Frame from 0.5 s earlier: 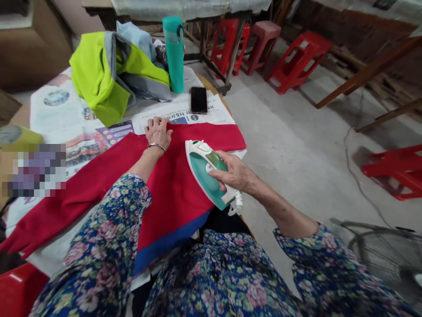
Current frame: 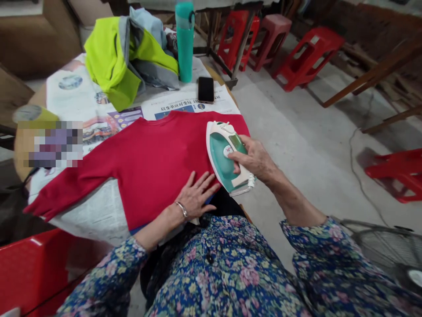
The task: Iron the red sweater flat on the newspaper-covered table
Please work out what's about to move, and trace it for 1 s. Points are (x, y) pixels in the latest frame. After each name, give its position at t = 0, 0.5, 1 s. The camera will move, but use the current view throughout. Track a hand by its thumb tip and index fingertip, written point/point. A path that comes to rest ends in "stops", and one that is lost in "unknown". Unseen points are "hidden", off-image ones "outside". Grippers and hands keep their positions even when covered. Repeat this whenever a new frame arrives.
green and white steam iron: (229, 158) (220, 163) (224, 160)
left hand: (211, 204)/(218, 184) (174, 191)/(178, 185) (132, 207)/(125, 196)
right hand: (226, 156)/(227, 150) (219, 164)/(218, 156) (221, 158)/(221, 151)

